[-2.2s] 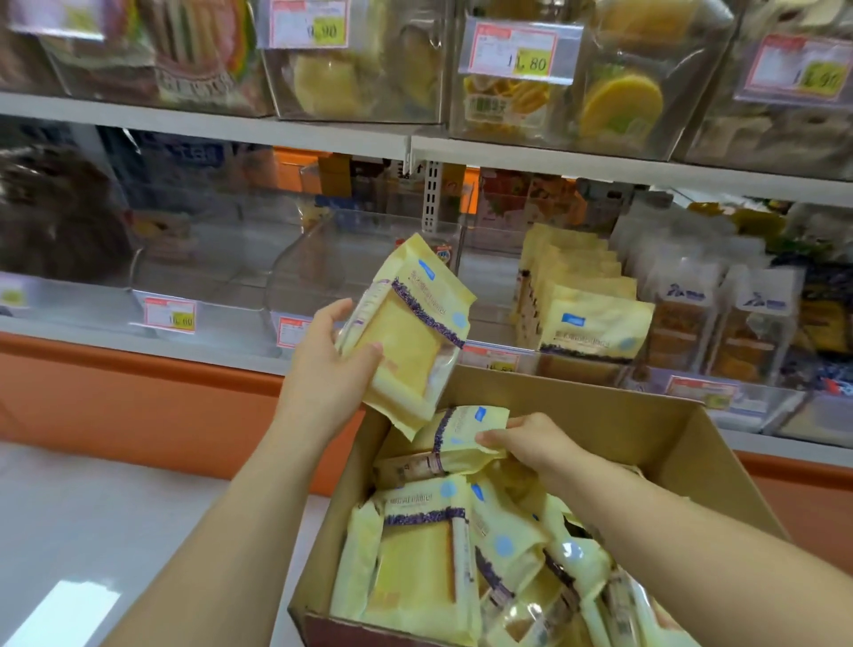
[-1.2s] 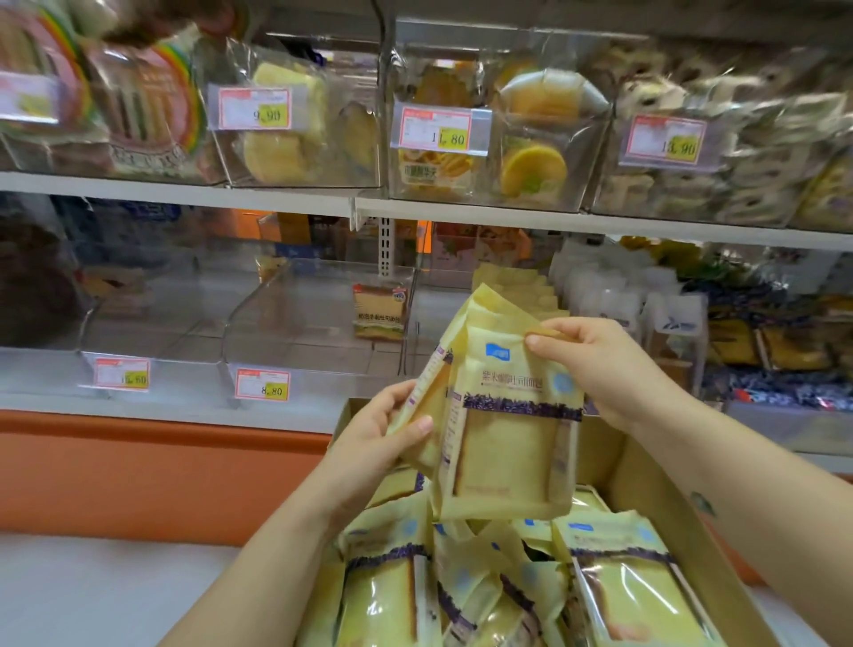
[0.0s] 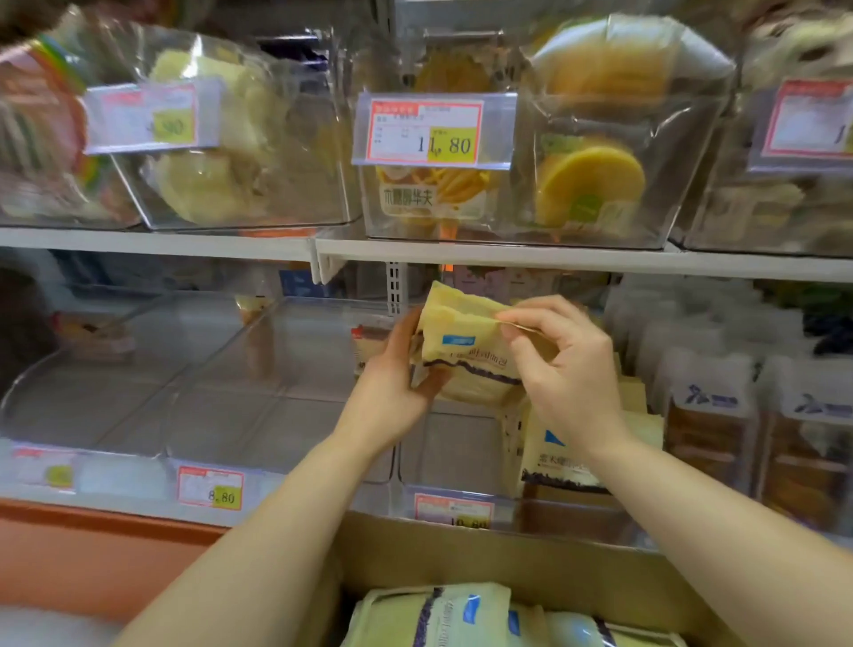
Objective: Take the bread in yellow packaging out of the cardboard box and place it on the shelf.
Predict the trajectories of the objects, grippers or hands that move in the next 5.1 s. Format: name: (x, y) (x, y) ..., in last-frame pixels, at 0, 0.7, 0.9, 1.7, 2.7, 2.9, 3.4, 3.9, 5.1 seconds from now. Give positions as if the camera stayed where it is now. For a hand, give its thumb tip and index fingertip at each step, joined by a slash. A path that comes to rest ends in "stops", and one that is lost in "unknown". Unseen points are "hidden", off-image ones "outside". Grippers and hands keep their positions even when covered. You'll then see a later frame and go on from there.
yellow bread packet: (477, 358) (448, 422) (446, 424) (422, 392) (428, 375) (424, 380) (430, 373) (393, 513) (393, 513)
yellow bread packet: (429, 618) (429, 618) (429, 618) (429, 618) (429, 618) (429, 618) (429, 618) (429, 618) outside
left hand: (450, 366)/(430, 312) (427, 397)/(415, 358) (425, 403)/(413, 364) (409, 423)/(403, 390) (410, 424)/(403, 385) (408, 424)/(403, 386) (409, 424)/(404, 386) (394, 489)/(396, 429) outside
right hand: (507, 322)/(493, 312) (484, 390)/(459, 377) (476, 451)/(438, 431) (424, 415)/(441, 388) (446, 378)/(455, 341) (430, 396)/(456, 354) (442, 405)/(474, 343) (449, 476)/(430, 451) (525, 641)/(508, 620)

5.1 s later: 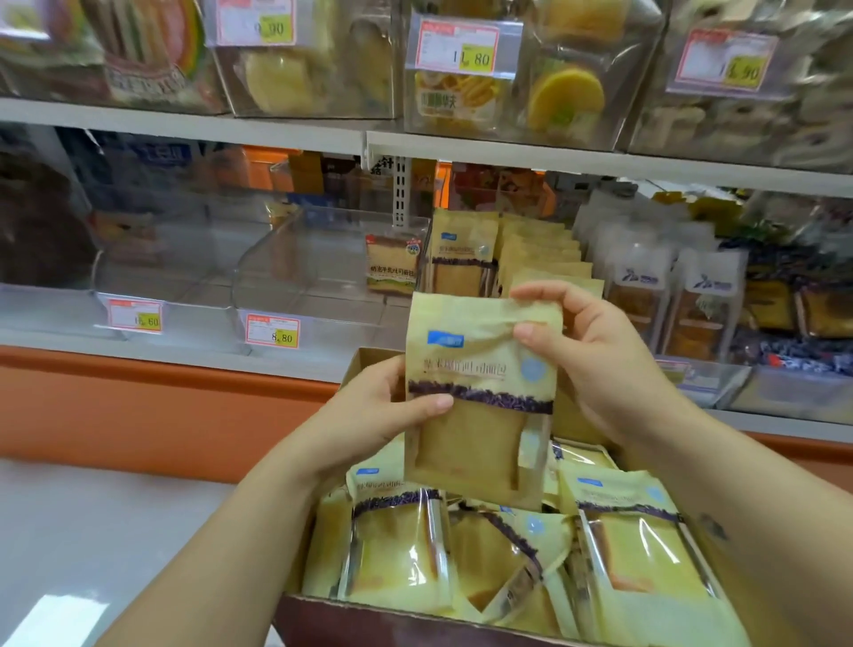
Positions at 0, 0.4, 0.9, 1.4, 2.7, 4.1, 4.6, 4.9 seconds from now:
yellow bread packet: (480, 398) (366, 310) (361, 311) (409, 328) (459, 243) hidden hidden hidden
yellow bread packet: (396, 534) (405, 527) (465, 453) (500, 343) (458, 296) (467, 274) stops
left hand: (457, 400)/(466, 365) (340, 314)/(327, 286) (330, 311)/(316, 284) (432, 332)/(440, 316) (439, 261)/(437, 229) (422, 295)/(416, 268) (417, 309)/(416, 277) (414, 363)/(423, 336)
right hand: (511, 328)/(506, 292) (420, 494)/(437, 450) (464, 453)/(465, 436) (521, 343)/(515, 311) (508, 247)/(525, 206) (436, 320)/(447, 311) (444, 294)/(437, 263) (464, 429)/(454, 403)

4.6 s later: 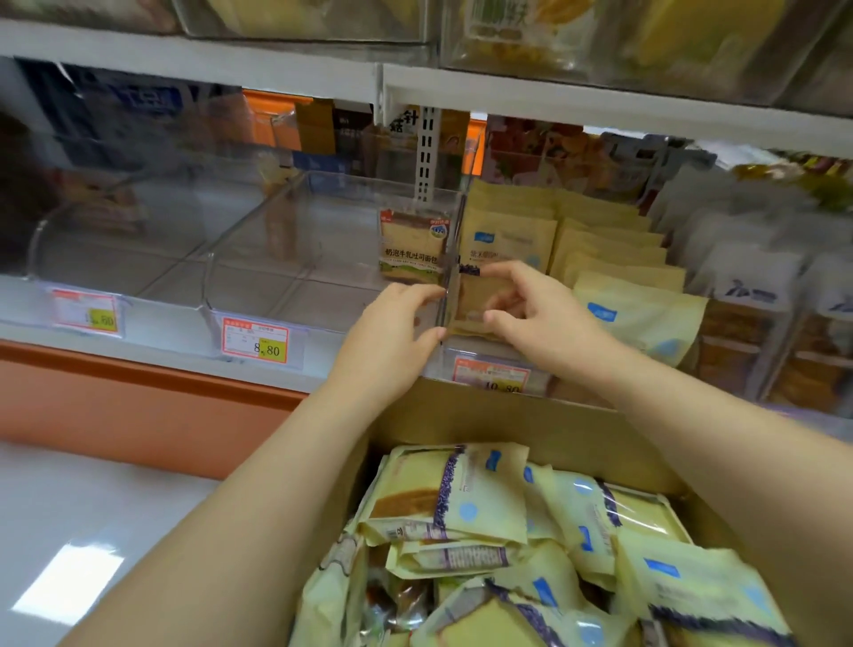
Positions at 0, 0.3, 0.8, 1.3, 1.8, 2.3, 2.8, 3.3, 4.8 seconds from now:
yellow bread packet: (446, 491) (446, 495) (484, 449) (473, 421) (468, 392) (485, 351) (497, 174) (513, 161) hidden
yellow bread packet: (453, 556) (453, 556) (453, 556) (453, 556) (515, 513) (707, 457) (598, 293) (554, 240) (506, 297)
left hand: (443, 324)/(444, 278) (437, 404)/(450, 365) (489, 484)/(495, 429) (447, 410)/(461, 390) (438, 388)/(453, 374) (470, 362)/(495, 349) (485, 242)/(520, 209) (514, 275)/(500, 165) (458, 293)/(451, 258)
right hand: (481, 307)/(474, 261) (500, 498)/(486, 455) (525, 443)/(501, 440) (566, 480)/(576, 449) (550, 489)/(546, 468) (659, 362)/(644, 365) (622, 175)/(594, 161) (607, 188)/(596, 161) (495, 323)/(473, 307)

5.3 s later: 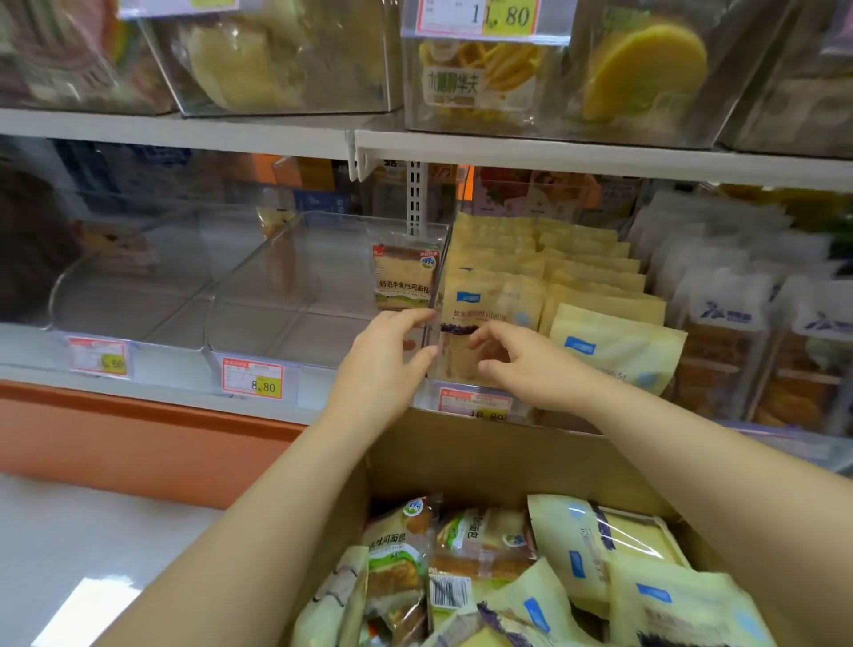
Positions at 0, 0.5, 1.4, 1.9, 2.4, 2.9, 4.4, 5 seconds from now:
yellow bread packet: (513, 616) (513, 616) outside (475, 512) (381, 424) (361, 406) (498, 352) (511, 351)
yellow bread packet: (686, 607) (686, 607) outside (711, 639) (519, 290) (480, 335) (498, 295) (498, 295)
left hand: (435, 342)/(435, 301) (521, 516)/(526, 474) (558, 613)/(550, 614) (435, 435)/(442, 422) (322, 349)/(330, 341) (308, 331)/(314, 327) (460, 338)/(467, 304) (479, 370)/(520, 305)
right hand: (475, 357)/(461, 341) (610, 567)/(586, 539) outside (718, 632)/(732, 577) (535, 279)/(534, 256) (481, 335)/(474, 291) (527, 356)/(513, 331) (629, 336)/(620, 296)

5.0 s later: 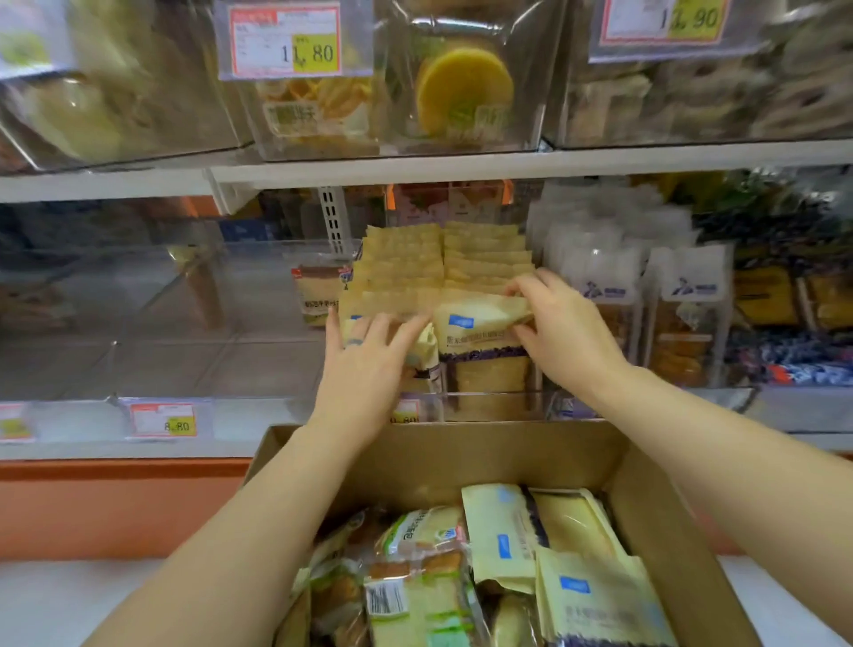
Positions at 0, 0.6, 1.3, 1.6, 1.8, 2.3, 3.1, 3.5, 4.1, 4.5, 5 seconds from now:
yellow bread packet: (407, 355) (380, 363) stops
yellow bread packet: (602, 603) (602, 603) (602, 603) (602, 603) outside outside (532, 324) (506, 340) (487, 359) (487, 363) (483, 353)
left hand: (392, 376)/(417, 310) (412, 388)/(414, 382) (409, 398)/(412, 353) (442, 489)/(446, 449) (472, 559)/(471, 523) (484, 560)/(490, 527) (493, 323)/(488, 285) (476, 354)/(469, 316) (446, 382)/(460, 338) (445, 380)/(463, 336) (392, 382)/(401, 318)
right hand: (516, 325)/(503, 289) (479, 398)/(468, 359) (486, 401)/(466, 337) (519, 502)/(504, 470) outside/(543, 533) (612, 646)/(599, 581) (532, 305)/(546, 290) (513, 321)/(508, 267) (509, 357)/(492, 341) (507, 364)/(486, 343) (510, 375)/(456, 335)

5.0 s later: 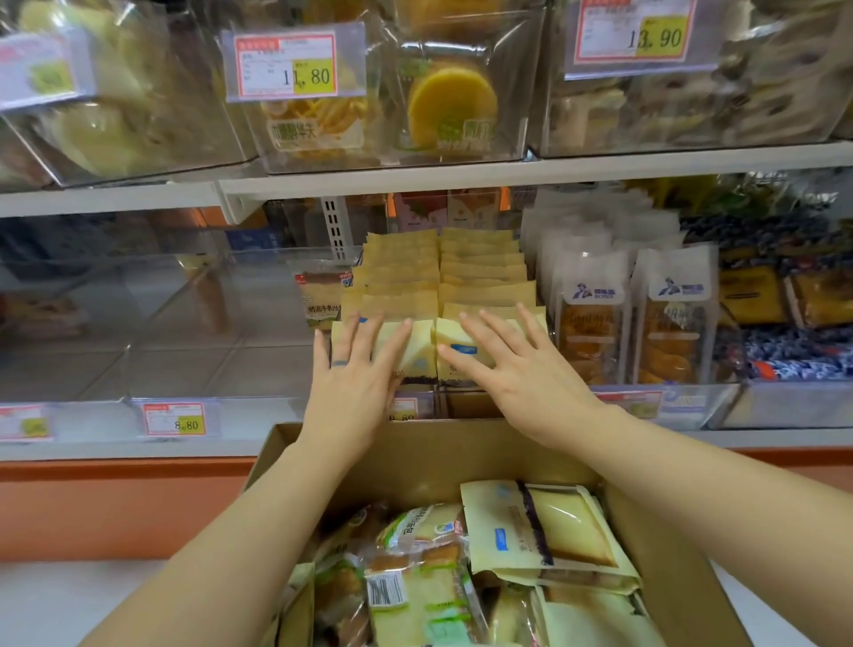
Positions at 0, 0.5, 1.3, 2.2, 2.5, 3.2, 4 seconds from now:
yellow bread packet: (477, 352) (479, 346) (494, 342) (485, 355) (495, 352) stops
yellow bread packet: (544, 534) (544, 534) (544, 534) (544, 534) (544, 534) (544, 534) (493, 494)
left hand: (390, 382)/(398, 320) (388, 379)/(388, 311) (416, 412)/(410, 358) (451, 380)/(463, 320) (463, 385)/(485, 337) (417, 431)/(427, 388) (392, 514)/(402, 471)
right hand: (503, 374)/(451, 336) (485, 367)/(453, 326) (447, 407)/(418, 370) (499, 307)/(495, 303) (510, 321)/(509, 299) (501, 405)/(482, 358) (533, 482)/(535, 489)

